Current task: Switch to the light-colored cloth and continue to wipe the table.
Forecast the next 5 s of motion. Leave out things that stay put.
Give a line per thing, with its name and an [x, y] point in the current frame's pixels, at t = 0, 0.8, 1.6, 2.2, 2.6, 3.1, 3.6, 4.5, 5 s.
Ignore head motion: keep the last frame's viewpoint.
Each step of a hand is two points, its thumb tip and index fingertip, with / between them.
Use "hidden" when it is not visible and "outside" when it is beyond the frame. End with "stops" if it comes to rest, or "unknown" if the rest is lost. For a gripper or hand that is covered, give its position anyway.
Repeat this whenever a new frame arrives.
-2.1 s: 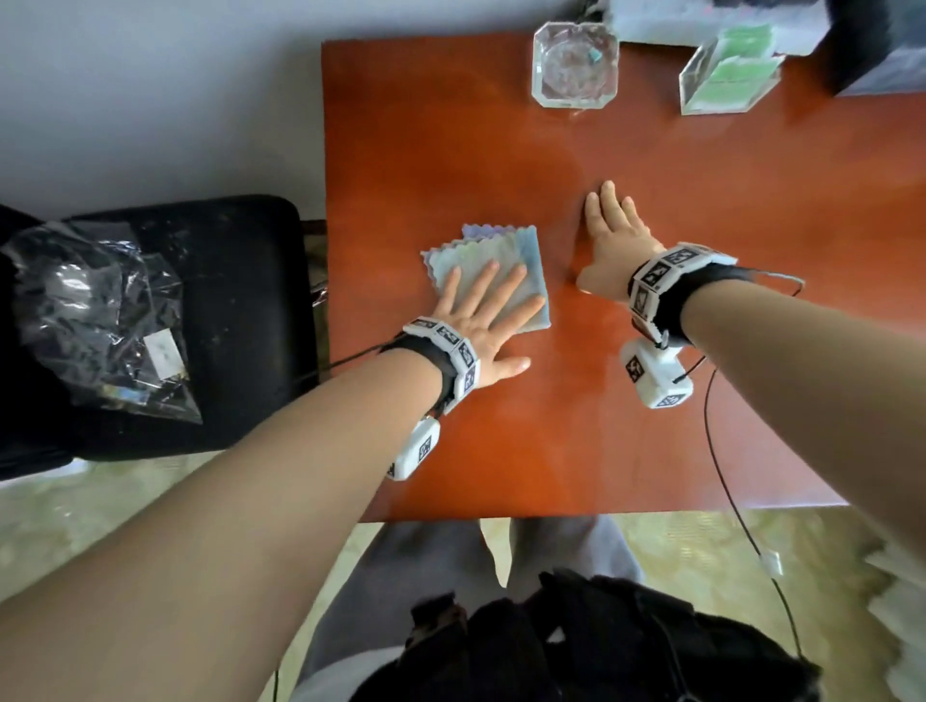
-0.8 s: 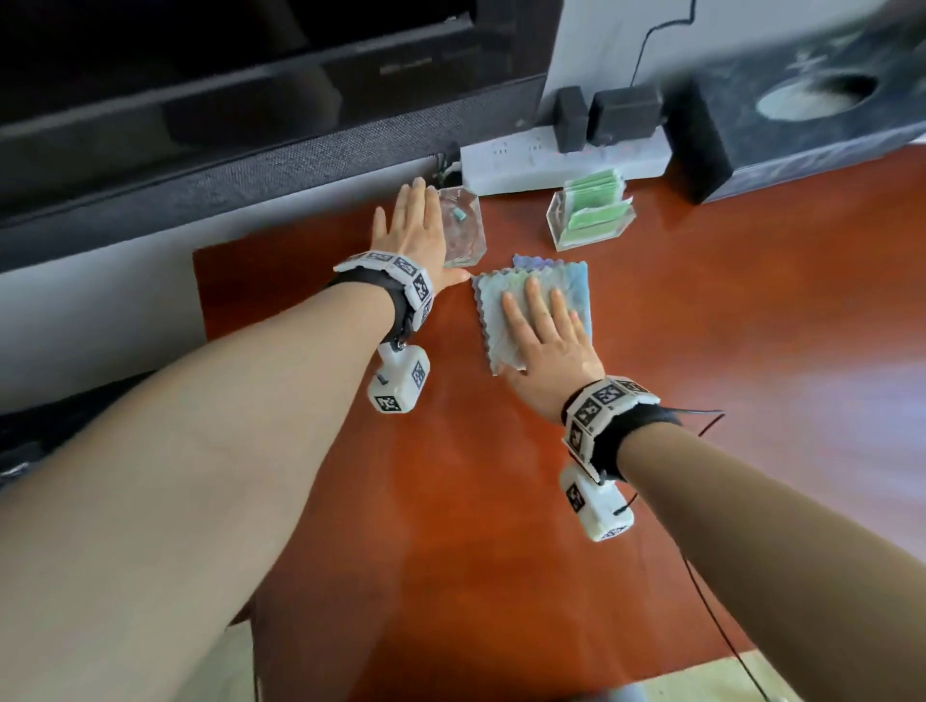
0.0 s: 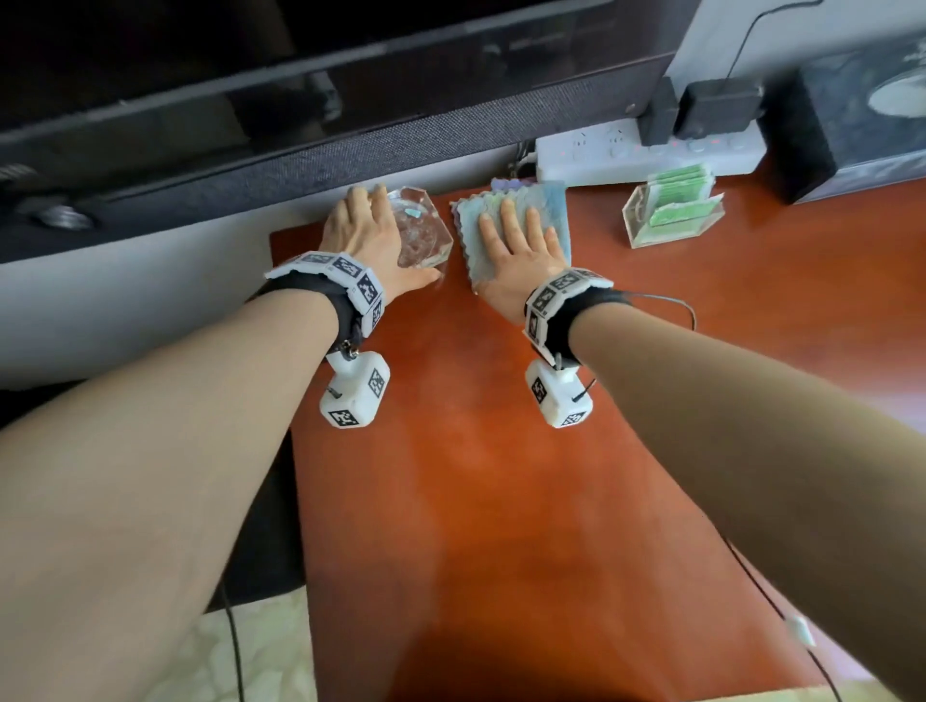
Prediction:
light blue folded cloth: [512, 232] [474, 318] [561, 316] [755, 317] [722, 317] [716, 219] [663, 228] [723, 292] [718, 284]
clear glass ashtray: [411, 229] [421, 240] [474, 249] [484, 230] stops
clear holder with green packets: [673, 206] [673, 206] [673, 206] [673, 206] [675, 203] [611, 241] [594, 256] [620, 210] [616, 213]
left hand: [434, 271]/[372, 185] [445, 281]/[377, 203] [494, 295]/[443, 210] [584, 274]/[568, 194] [672, 242]/[649, 166] [605, 271]/[579, 229] [597, 283]/[566, 248] [626, 238]/[592, 197] [623, 271]/[599, 179]
right hand: [476, 276]/[485, 217] [452, 378]/[441, 311] [534, 367]/[534, 304] [689, 338]/[732, 288] [692, 366]/[699, 297] [685, 257]/[702, 193] [651, 260]/[643, 201] [718, 337]/[699, 277] [683, 333]/[691, 267]

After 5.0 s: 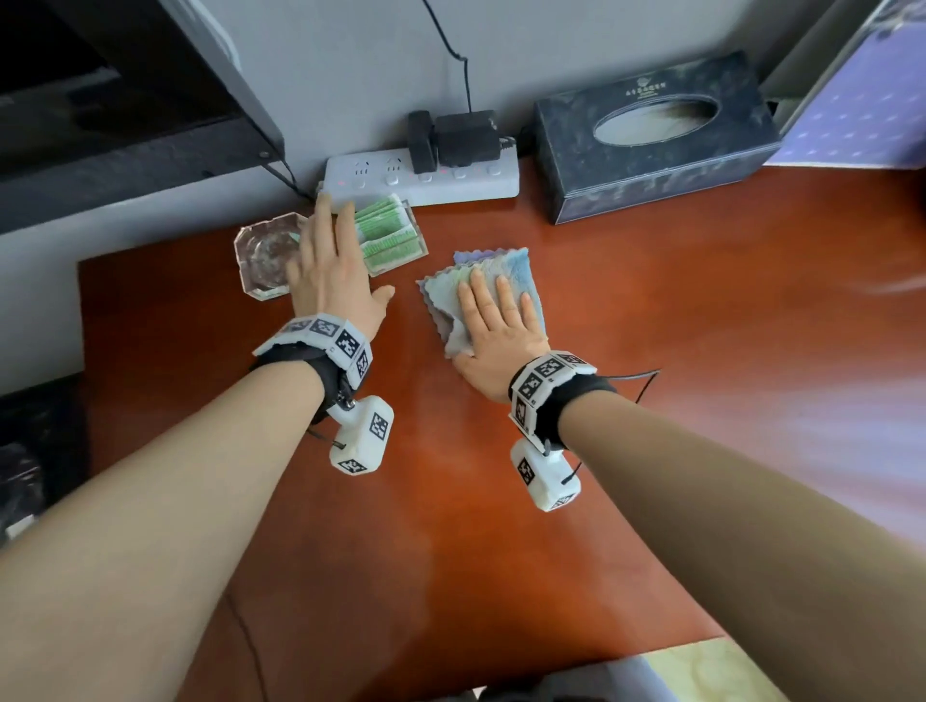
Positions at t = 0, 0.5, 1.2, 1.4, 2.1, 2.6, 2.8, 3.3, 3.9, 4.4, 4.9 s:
light blue folded cloth: [483, 300] [543, 320] [453, 331] [462, 336] [545, 354] [596, 360] [635, 357] [498, 392] [561, 385] [599, 412] [492, 485]
left hand: [391, 290]/[345, 208] [455, 437]/[390, 355] [443, 476]/[389, 358] [443, 474]/[390, 358] [442, 473]/[391, 357] [431, 466]/[389, 355] [432, 463]/[388, 355] [431, 467]/[390, 356] [433, 464]/[388, 354] [429, 480]/[381, 376] [426, 575]/[369, 453]
right hand: [453, 347]/[462, 284] [514, 369]/[507, 315] [404, 374]/[410, 318] [424, 375]/[424, 325] [488, 380]/[501, 328] [560, 383]/[552, 336] [590, 378]/[591, 329] [472, 427]/[453, 380] [522, 414]/[512, 358] [566, 442]/[552, 387] [471, 529]/[466, 463]

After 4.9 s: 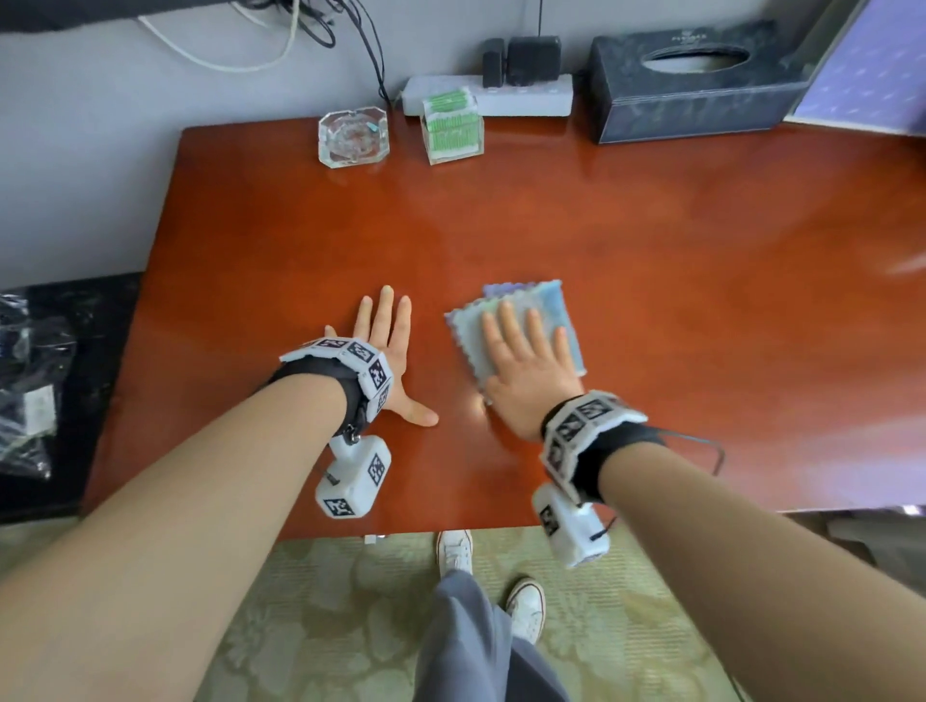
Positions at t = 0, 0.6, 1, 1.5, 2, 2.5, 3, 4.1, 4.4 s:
light blue folded cloth: [515, 333] [528, 341] [480, 369] [500, 397] [586, 419] [509, 470] [480, 480] [415, 485] [335, 499]
left hand: [434, 425]/[401, 301] [440, 424]/[400, 302] [440, 427]/[406, 318] [416, 502]/[405, 352] [408, 501]/[407, 356] [406, 489]/[397, 375] [319, 508]/[318, 443] [318, 499]/[321, 439] [370, 528]/[358, 450]
right hand: [488, 372]/[493, 312] [488, 375]/[502, 314] [446, 410]/[448, 352] [454, 432]/[474, 366] [548, 455]/[561, 390] [477, 520]/[475, 452] [461, 532]/[460, 459] [405, 537]/[384, 464] [382, 542]/[376, 441]

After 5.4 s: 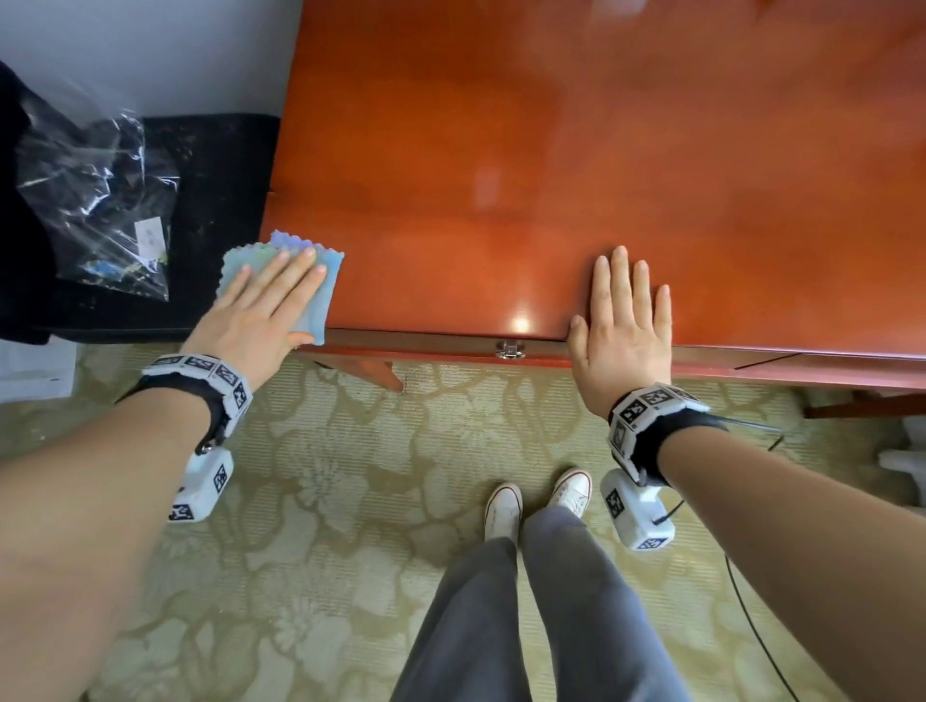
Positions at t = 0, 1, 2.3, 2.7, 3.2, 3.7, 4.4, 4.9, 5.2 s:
light blue folded cloth: [281, 287] [540, 292] [789, 293] [782, 320] outside outside [900, 300] [880, 291] [845, 290]
left hand: [304, 338]/[311, 264] [564, 322]/[593, 277] [526, 296]/[508, 244] [661, 325]/[676, 260] [773, 335]/[738, 280] [769, 341]/[739, 279] [770, 370]/[739, 280] [771, 380]/[742, 278] [765, 382]/[743, 278]
right hand: [582, 316]/[608, 263] [604, 312]/[621, 257] [730, 312]/[769, 261] [744, 359]/[749, 295] [874, 319]/[904, 265] [904, 325]/[910, 272] [852, 331]/[863, 270] [823, 321]/[837, 254] [803, 326]/[805, 258]

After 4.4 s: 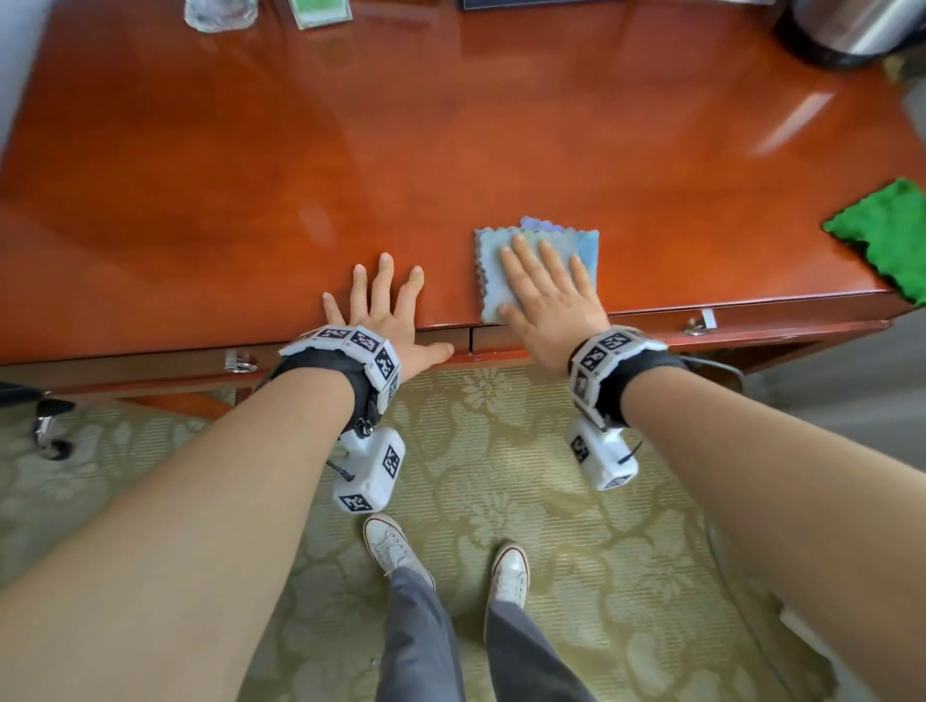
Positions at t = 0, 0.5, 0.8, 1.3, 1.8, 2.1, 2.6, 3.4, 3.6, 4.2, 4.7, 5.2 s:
light blue folded cloth: [537, 271] [520, 265] [496, 268] [486, 252] [552, 201] [467, 198] [556, 158] [532, 129] [511, 126] [530, 97] [435, 126] [515, 97]
left hand: [453, 347]/[417, 271] [458, 356]/[417, 268] [452, 359]/[417, 268] [426, 367]/[417, 274] [428, 247]/[399, 193] [423, 256]/[399, 193] [417, 272]/[401, 194] [393, 174]/[358, 124] [400, 210]/[346, 128] [403, 217]/[346, 132] [404, 207]/[348, 126] [388, 144]/[373, 52]
right hand: [505, 302]/[509, 249] [482, 297]/[485, 238] [469, 303]/[460, 244] [448, 286]/[452, 228] [519, 225]/[523, 184] [431, 222]/[434, 178] [524, 185]/[525, 140] [512, 156]/[498, 116] [480, 158]/[476, 114] [505, 128]/[498, 85] [423, 157]/[402, 112] [480, 124]/[489, 81]

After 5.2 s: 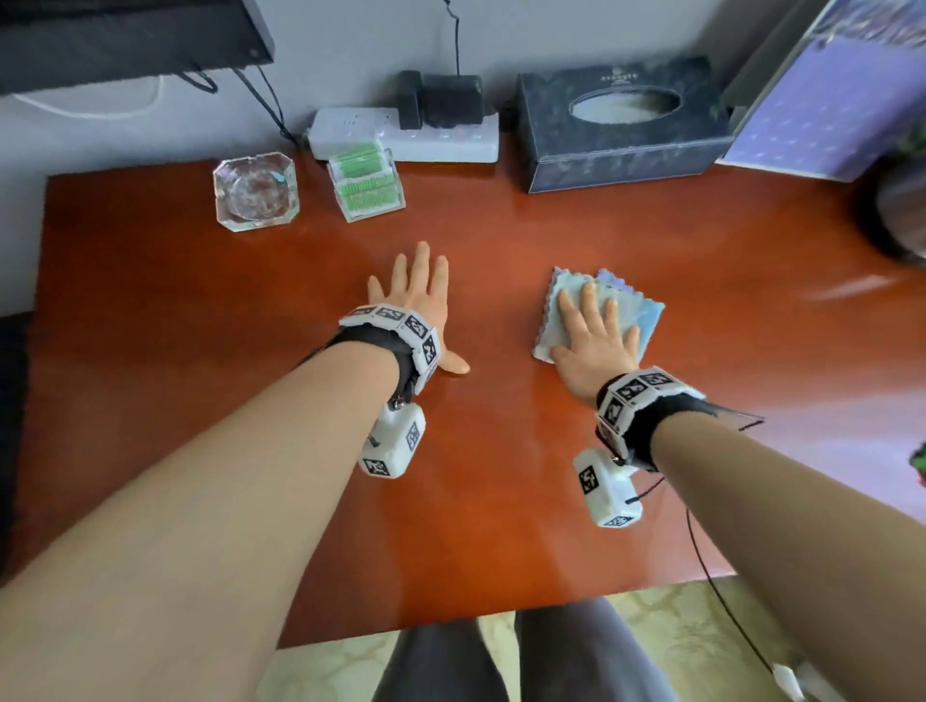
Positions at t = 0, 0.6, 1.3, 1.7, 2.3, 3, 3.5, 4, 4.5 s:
light blue folded cloth: [598, 318] [650, 251] [554, 234] [624, 225] [656, 233] [747, 273] [653, 284] [766, 292] [689, 294]
left hand: [463, 373]/[437, 260] [466, 377]/[439, 265] [466, 378]/[439, 264] [465, 378]/[436, 265] [463, 376]/[437, 264] [605, 406]/[577, 282] stops
right hand: [561, 346]/[565, 290] [613, 275]/[619, 227] [533, 260]/[518, 211] [578, 246]/[586, 201] [621, 263]/[618, 212] [710, 306]/[709, 249] [617, 316]/[615, 261] [718, 324]/[725, 265] [670, 318]/[651, 275]

